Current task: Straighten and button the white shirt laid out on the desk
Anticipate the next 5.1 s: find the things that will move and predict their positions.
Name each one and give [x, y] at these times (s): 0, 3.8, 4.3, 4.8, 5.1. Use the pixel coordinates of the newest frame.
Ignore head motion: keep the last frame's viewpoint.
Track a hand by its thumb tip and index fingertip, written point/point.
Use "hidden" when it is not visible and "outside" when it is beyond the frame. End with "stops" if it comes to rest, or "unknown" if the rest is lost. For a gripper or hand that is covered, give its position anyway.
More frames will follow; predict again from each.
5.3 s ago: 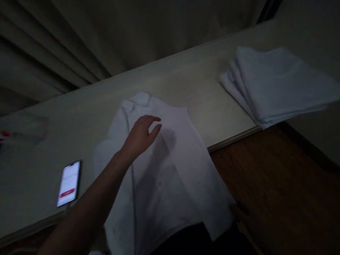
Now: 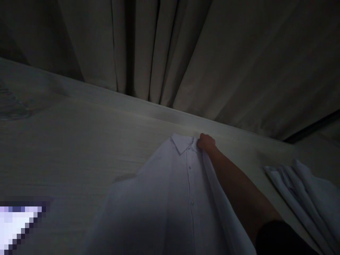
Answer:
white button-up shirt: [189, 205] [179, 207] [180, 208] [185, 205] [185, 200]
right hand: [200, 141]/[201, 139] [169, 139]/[170, 142] [170, 138]/[171, 141] [179, 151]/[176, 148] [183, 140]/[182, 139]

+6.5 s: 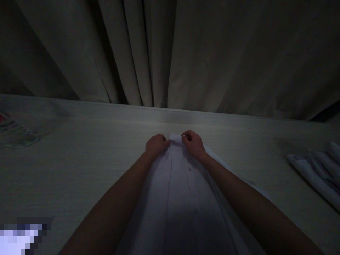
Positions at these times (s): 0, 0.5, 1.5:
left hand: [169, 140]/[165, 143] [172, 141]/[168, 142] [184, 169]/[180, 156]

